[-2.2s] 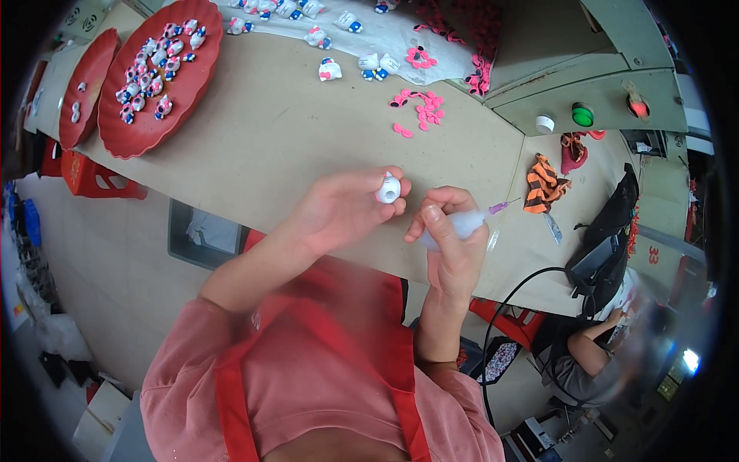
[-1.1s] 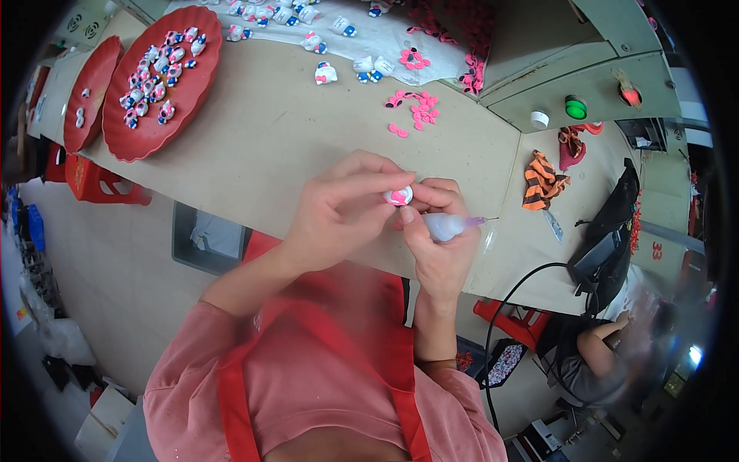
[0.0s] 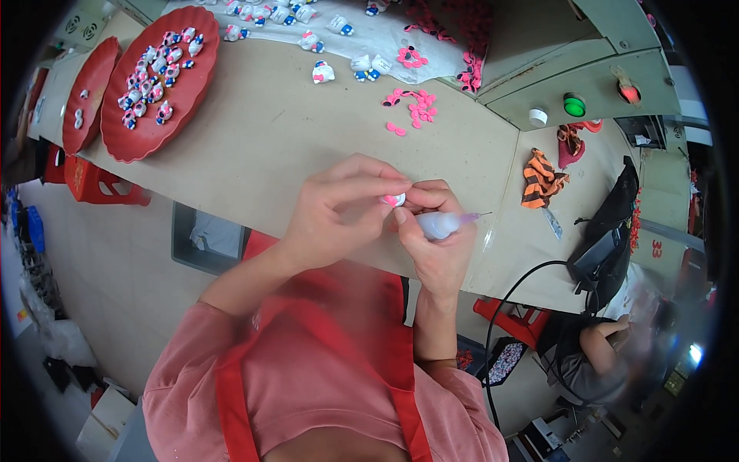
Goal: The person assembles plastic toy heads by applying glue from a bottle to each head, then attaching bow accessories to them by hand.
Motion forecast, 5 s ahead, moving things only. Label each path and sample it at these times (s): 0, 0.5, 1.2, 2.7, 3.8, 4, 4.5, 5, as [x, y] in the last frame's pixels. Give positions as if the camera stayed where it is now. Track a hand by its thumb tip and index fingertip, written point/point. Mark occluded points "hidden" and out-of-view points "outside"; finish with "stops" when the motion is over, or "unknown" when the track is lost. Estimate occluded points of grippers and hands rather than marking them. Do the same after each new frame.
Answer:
needle-tip glue bottle: [440, 224] [443, 226] [443, 217] [466, 225] [453, 216] [448, 212] [435, 184] [440, 197]
white cat figurine: [394, 199] [398, 200] [397, 197] [396, 180] [399, 185] [391, 184] hidden hidden
left hand: [382, 206]/[404, 189] [385, 203]/[407, 189] [381, 205]/[409, 183] [375, 161]/[397, 163] [385, 194]/[398, 169] [377, 193]/[390, 170] [85, 99]/[73, 100] [327, 78]/[332, 58]
right hand: [397, 214]/[405, 199] [405, 212]/[412, 200] [401, 210]/[409, 195] [434, 202]/[434, 196] [406, 197]/[412, 172] [398, 198]/[406, 182] [402, 165]/[409, 146] [415, 201]/[447, 167]

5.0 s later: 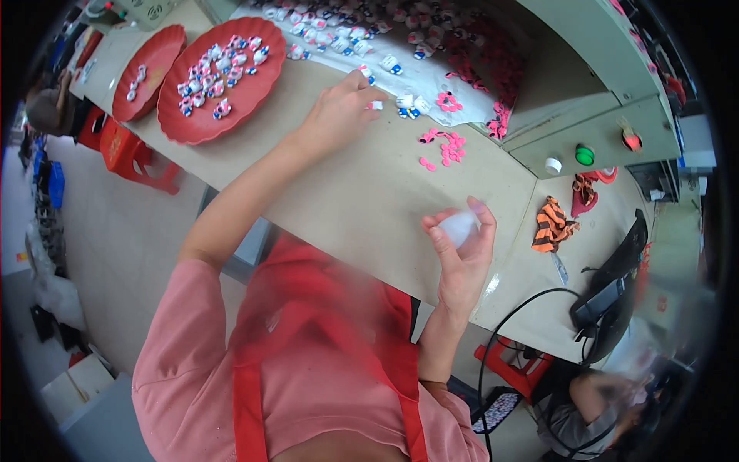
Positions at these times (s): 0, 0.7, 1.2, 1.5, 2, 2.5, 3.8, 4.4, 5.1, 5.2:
needle-tip glue bottle: [458, 228] [466, 224] [476, 234] [476, 245] [486, 236] [491, 235] [451, 280] stops
white cat figurine: [375, 105] [377, 70] hidden hidden hidden hidden [400, 188] [405, 194] stops
left hand: [372, 111]/[379, 93] [383, 78]/[377, 56] outside [362, 38]/[354, 23] [415, 57]/[406, 37] [490, 62]/[495, 49] [390, 211]/[400, 163] [391, 215]/[403, 175] stops
right hand: [436, 229]/[467, 202] [457, 224]/[471, 202] [471, 234]/[479, 219] [471, 242]/[479, 225] [482, 234]/[489, 213] [487, 234]/[492, 215] [436, 272]/[462, 255] stops

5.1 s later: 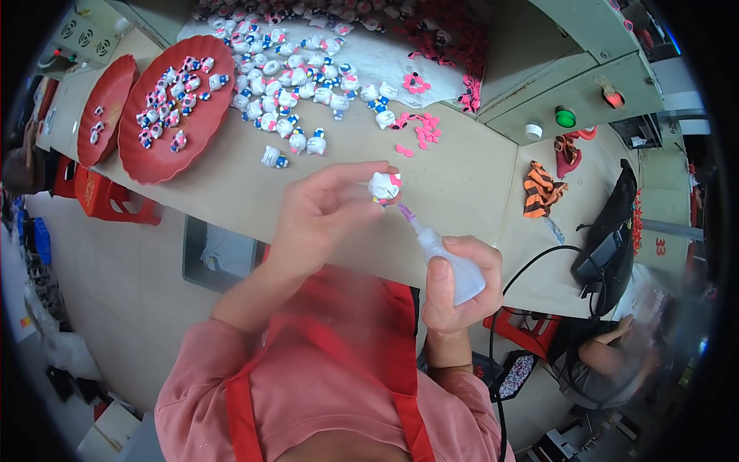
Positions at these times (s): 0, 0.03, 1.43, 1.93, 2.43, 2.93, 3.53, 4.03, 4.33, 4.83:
needle-tip glue bottle: [451, 268] [452, 268] [451, 262] [444, 219] [460, 179] [453, 213] [445, 212] [453, 209] [444, 200] [443, 200]
white cat figurine: [385, 187] [385, 187] [384, 185] [364, 170] [361, 170] [398, 193] [394, 189] [393, 191] [401, 192] [393, 189]
small pink toy accessory: hidden hidden hidden hidden [410, 168] [395, 202] [393, 194] [391, 187] [400, 190] [391, 185]
left hand: [377, 211]/[384, 169] [378, 211]/[385, 169] [372, 200]/[383, 162] [354, 184]/[362, 152] [353, 192]/[356, 158] [386, 207]/[398, 174] [386, 197]/[395, 174] [375, 184]/[394, 174] [386, 182]/[411, 179] [376, 175]/[405, 170]
right hand: [432, 257]/[452, 242] [432, 258]/[452, 242] [430, 251]/[452, 234] [433, 218]/[441, 201] [418, 168]/[425, 166] [408, 205]/[415, 201] [402, 204]/[408, 188] [412, 196]/[413, 187] [411, 186]/[410, 182] [410, 182]/[405, 182]

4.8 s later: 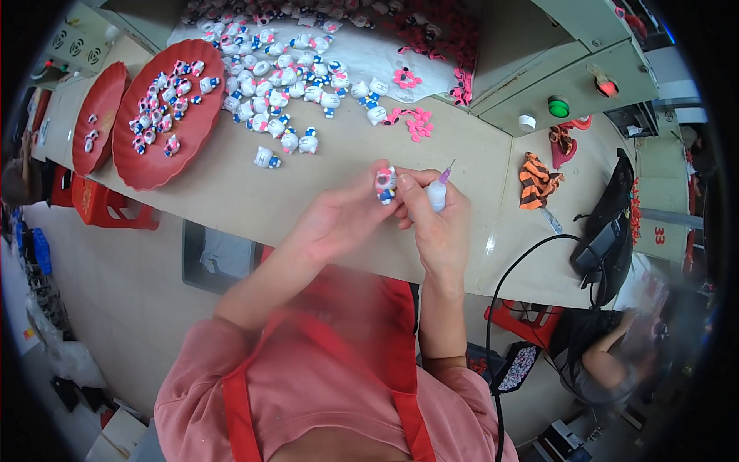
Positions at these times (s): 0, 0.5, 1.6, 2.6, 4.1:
needle-tip glue bottle: [436, 194] [411, 188] [467, 217] [446, 244] [426, 135]
white cat figurine: [386, 185] [362, 176] hidden hidden hidden
white cat figurine: [267, 158] [267, 158] [387, 166] [376, 167] [358, 161]
left hand: [368, 171]/[396, 165] [349, 174]/[364, 161] [370, 174]/[379, 140] [372, 193]/[372, 148] [351, 179]/[357, 145]
right hand: [402, 177]/[398, 177] [373, 175]/[372, 175] [452, 212]/[463, 191] [433, 234]/[445, 217] [415, 138]/[431, 132]

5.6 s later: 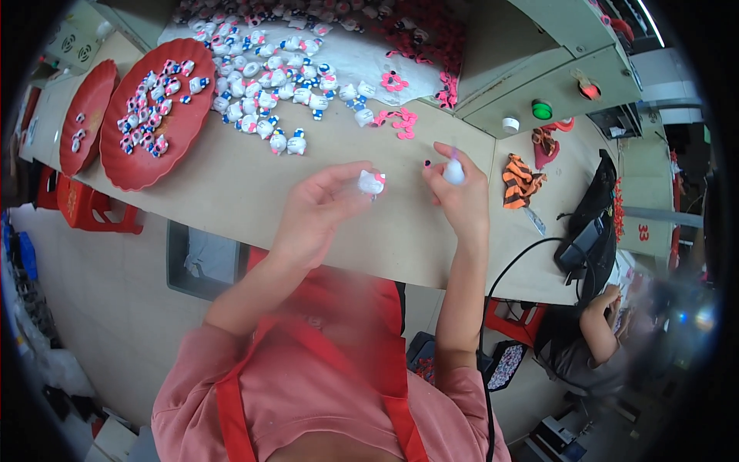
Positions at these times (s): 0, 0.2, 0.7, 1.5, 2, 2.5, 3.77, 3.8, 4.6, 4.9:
needle-tip glue bottle: [454, 172] [448, 209] [425, 203] [427, 205] [383, 193] [398, 187] [421, 245] [421, 245] [435, 246] [414, 176]
white cat figurine: [371, 182] [377, 184] [368, 182] [380, 182] [331, 178] hidden hidden hidden hidden hidden
white cat figurine: [278, 141] [278, 141] [278, 141] [278, 141] [278, 141] hidden [358, 170] [357, 170] [358, 170] [331, 159]
small pink toy accessory: [427, 163] [390, 199] [366, 192] hidden hidden hidden hidden hidden hidden hidden
left hand: [363, 199]/[369, 166] [371, 201]/[373, 169] [358, 197]/[361, 166] [368, 188]/[377, 168] [319, 185]/[329, 165] [273, 152]/[290, 136] [349, 191]/[351, 152] [349, 191]/[351, 152] [354, 192]/[354, 151] [332, 180]/[331, 145]
right hand: [433, 169]/[434, 166] [401, 201]/[404, 192] [378, 195]/[387, 185] [388, 193]/[393, 185] [339, 185]/[343, 182] [365, 185]/[376, 165] [403, 230]/[420, 217] [404, 231]/[420, 217] [416, 237]/[430, 223] [404, 174]/[414, 158]

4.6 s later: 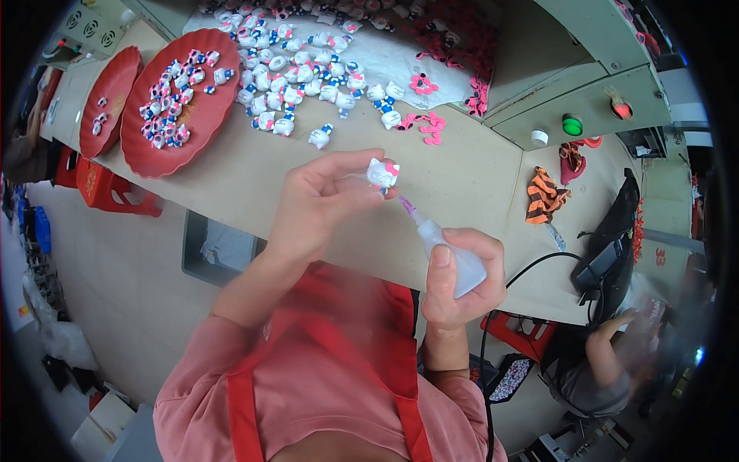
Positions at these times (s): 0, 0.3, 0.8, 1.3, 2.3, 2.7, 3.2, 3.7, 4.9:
needle-tip glue bottle: [454, 259] [438, 184] [414, 132] [395, 117] [436, 188] [454, 188] [444, 192] [407, 192] [444, 269]
white cat figurine: [382, 174] [355, 160] [359, 168] [344, 169] [379, 171] [404, 171] [393, 179] [340, 173] hidden
left hand: [377, 197]/[379, 155] [354, 182]/[356, 146] [354, 187]/[355, 152] [343, 188]/[343, 153] [372, 189]/[374, 157] [393, 189]/[399, 167] [380, 195]/[388, 174] [328, 173]/[332, 157] [378, 205]/[376, 158]
right hand: [435, 248]/[451, 236] [429, 182]/[439, 166] [409, 136]/[418, 123] [397, 129]/[403, 108] [392, 181]/[399, 180] [413, 182]/[420, 170] [399, 184]/[406, 181] [370, 187]/[372, 184] [423, 266]/[450, 242]

